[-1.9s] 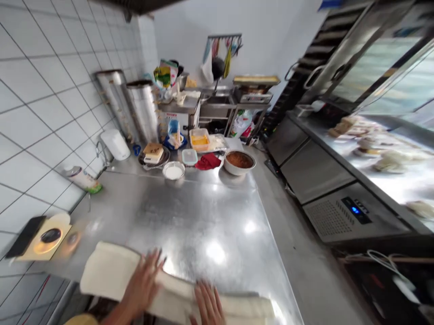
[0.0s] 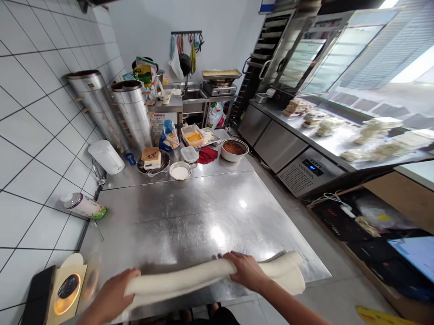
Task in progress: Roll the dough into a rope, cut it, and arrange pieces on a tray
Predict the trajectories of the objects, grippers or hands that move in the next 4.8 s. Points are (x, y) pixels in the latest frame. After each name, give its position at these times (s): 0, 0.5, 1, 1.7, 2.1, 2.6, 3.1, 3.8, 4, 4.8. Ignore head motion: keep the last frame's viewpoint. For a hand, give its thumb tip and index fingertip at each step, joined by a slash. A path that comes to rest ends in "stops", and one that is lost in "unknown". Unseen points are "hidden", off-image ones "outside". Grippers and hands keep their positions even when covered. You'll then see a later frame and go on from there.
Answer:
long roll of white dough: (207, 274) (213, 246) (210, 254) (210, 253) (211, 248) (227, 270) (230, 278) (239, 255) (243, 250) (236, 254)
left hand: (129, 291)/(142, 272) (140, 221)/(141, 214) (146, 294)/(144, 275) (148, 259)/(149, 242) (213, 239)/(210, 225) (265, 280)/(261, 255) (263, 298)/(272, 284) (260, 244)/(258, 231) (271, 229)/(264, 218) (278, 256)/(274, 239)
right hand: (233, 274)/(220, 256) (173, 231)/(174, 222) (158, 300)/(153, 275) (180, 278)/(175, 257) (224, 240)/(225, 229) (280, 268)/(275, 245) (323, 313)/(307, 293) (298, 239)/(290, 227) (279, 222)/(275, 214) (293, 258)/(287, 238)

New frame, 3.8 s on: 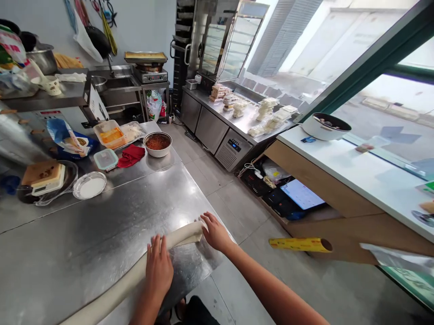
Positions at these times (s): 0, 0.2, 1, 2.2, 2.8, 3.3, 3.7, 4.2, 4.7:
long roll of white dough: (139, 274) (145, 264) (131, 277) (127, 284) (116, 279) (119, 274) (95, 280) (83, 286) (91, 288)
left hand: (165, 248)/(166, 232) (179, 224)/(174, 214) (186, 250)/(180, 235) (117, 297)/(110, 281) outside/(37, 313) outside outside outside unknown
right hand: (201, 226)/(196, 215) (187, 214)/(185, 206) (198, 246)/(193, 228) (182, 251)/(174, 237) (141, 261)/(135, 246) outside/(31, 316) outside/(30, 305) (59, 315)/(48, 298) (67, 323)/(60, 299)

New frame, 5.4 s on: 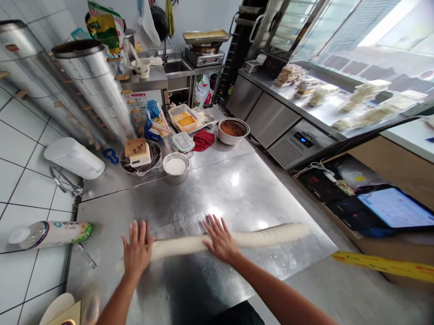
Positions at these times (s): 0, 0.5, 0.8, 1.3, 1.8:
long roll of white dough: (214, 242) (218, 239) (210, 223) (208, 220) (247, 253)
left hand: (153, 241)/(146, 226) (178, 265)/(177, 247) (154, 225)/(146, 212) (140, 231)/(132, 215) (265, 284)/(273, 265)
right hand: (207, 245)/(205, 225) (187, 270)/(183, 249) (188, 221)/(191, 203) (198, 218)/(201, 202) (291, 271)/(293, 251)

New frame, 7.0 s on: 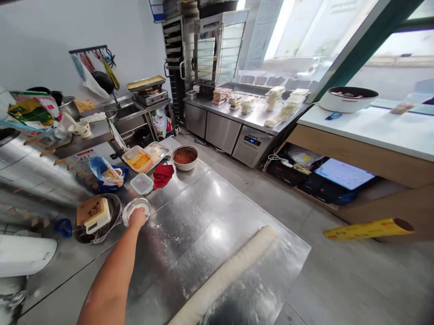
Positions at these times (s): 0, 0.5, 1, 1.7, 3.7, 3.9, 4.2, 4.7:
long roll of white dough: (224, 277) (224, 277) (224, 277) (224, 277) (224, 277) (224, 277) (224, 277) (213, 282)

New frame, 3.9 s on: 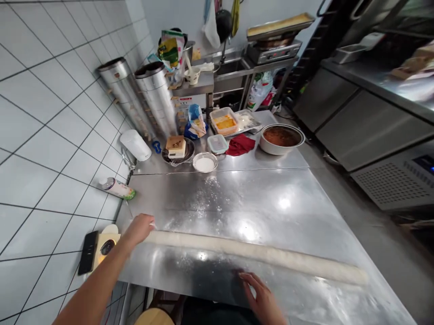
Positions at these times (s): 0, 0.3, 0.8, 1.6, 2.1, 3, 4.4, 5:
long roll of white dough: (248, 250) (248, 250) (247, 249) (244, 251) (240, 247) (228, 243) (227, 260) (233, 264)
left hand: (150, 226)/(153, 228) (135, 233)/(137, 235) unknown
right hand: (245, 283)/(238, 277) (204, 261)/(197, 257) (150, 252)/(151, 236) (172, 257)/(177, 238) (171, 234)/(175, 217) (174, 244)/(175, 227) (253, 278)/(252, 252) (311, 289)/(307, 266)

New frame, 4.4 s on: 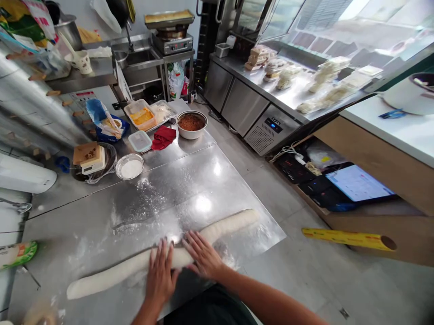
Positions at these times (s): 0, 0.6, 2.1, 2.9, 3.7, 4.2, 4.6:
long roll of white dough: (173, 255) (184, 254) (191, 245) (186, 229) (162, 235) (167, 240) (178, 252)
left hand: (175, 265)/(173, 245) (193, 267)/(186, 248) (228, 256)/(235, 238) (204, 220)/(200, 204) (165, 242)/(155, 228) (153, 273)/(149, 262) (123, 296)/(122, 288)
right hand: (187, 266)/(182, 242) (227, 244)/(222, 226) (255, 245)/(249, 226) (234, 224)/(238, 206) (212, 210)/(213, 194) (196, 213)/(185, 196) unknown

